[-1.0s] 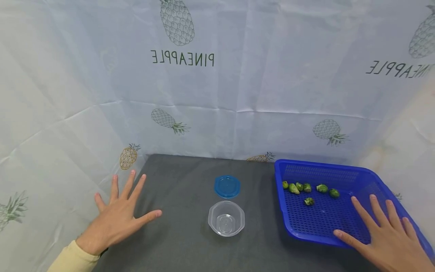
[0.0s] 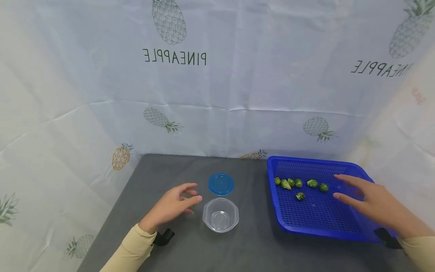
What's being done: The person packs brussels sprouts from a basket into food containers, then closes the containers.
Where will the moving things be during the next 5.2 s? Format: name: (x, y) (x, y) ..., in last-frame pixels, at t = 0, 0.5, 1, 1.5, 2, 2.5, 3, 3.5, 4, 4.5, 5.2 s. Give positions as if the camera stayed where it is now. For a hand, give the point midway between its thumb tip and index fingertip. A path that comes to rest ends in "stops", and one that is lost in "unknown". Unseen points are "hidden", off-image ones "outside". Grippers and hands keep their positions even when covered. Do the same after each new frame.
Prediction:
round green brussels sprout: (324, 187) (324, 187) (324, 187) (324, 188) (323, 187) (326, 185) (301, 182) (252, 187) (222, 203) (215, 211) (213, 214)
left hand: (197, 192) (206, 202) (207, 207) (208, 209) (207, 209) (206, 208) stops
right hand: (337, 188) (334, 182) (327, 186) (327, 187) (326, 188) (327, 186) (301, 183) (252, 189) (222, 206) (213, 214) (211, 218)

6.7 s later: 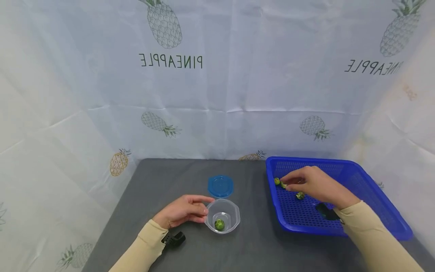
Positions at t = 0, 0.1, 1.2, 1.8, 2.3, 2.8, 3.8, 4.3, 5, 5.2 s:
brussels sprout with pale stem: hidden hidden (311, 182) (311, 183) (311, 183) (313, 182) (256, 188) (226, 200) (216, 212) (215, 214)
right hand: (284, 188) (296, 185) (319, 183) (317, 183) (316, 183) (317, 183) (258, 189) (227, 201) (215, 214) (214, 216)

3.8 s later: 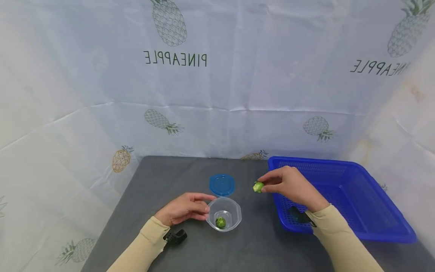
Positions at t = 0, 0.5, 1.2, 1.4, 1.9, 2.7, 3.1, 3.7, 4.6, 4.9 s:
brussels sprout with pale stem: (258, 187) (228, 199) (219, 211) stops
right hand: (261, 189) (229, 201) (217, 212) (216, 215) (221, 210) (299, 179) (307, 179) (303, 183) stops

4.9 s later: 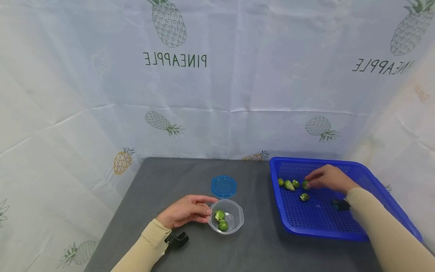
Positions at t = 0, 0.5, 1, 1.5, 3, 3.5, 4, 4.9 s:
dark green brussels sprout: (306, 185) (303, 182) (261, 184) (234, 207) (232, 223) stops
right hand: (308, 185) (303, 183) (262, 185) (233, 209) (251, 200) (296, 185) (305, 188) (308, 197)

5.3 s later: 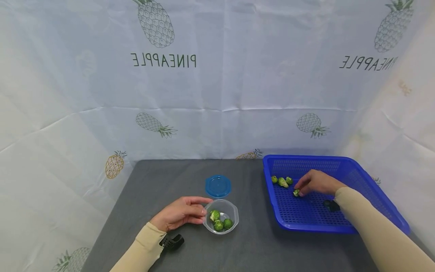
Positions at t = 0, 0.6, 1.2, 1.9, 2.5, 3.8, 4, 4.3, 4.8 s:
small mottled brussels sprout: (297, 193) (297, 186) (270, 180) (225, 199) (219, 208) (221, 212) stops
right hand: (300, 194) (299, 188) (272, 181) (225, 201) (218, 210) (218, 211) (222, 209) (248, 193) (291, 178)

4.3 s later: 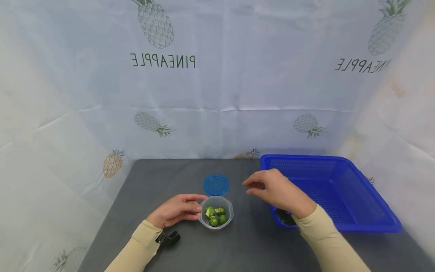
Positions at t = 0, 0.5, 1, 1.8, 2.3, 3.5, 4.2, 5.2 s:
small light green brussels sprout: (285, 180) (285, 180) (286, 180) (285, 180) (292, 180) (231, 196) (209, 211) (207, 215)
right hand: (246, 192) (287, 177) (289, 181) (287, 182) (292, 183) (232, 198) (209, 215) (207, 217)

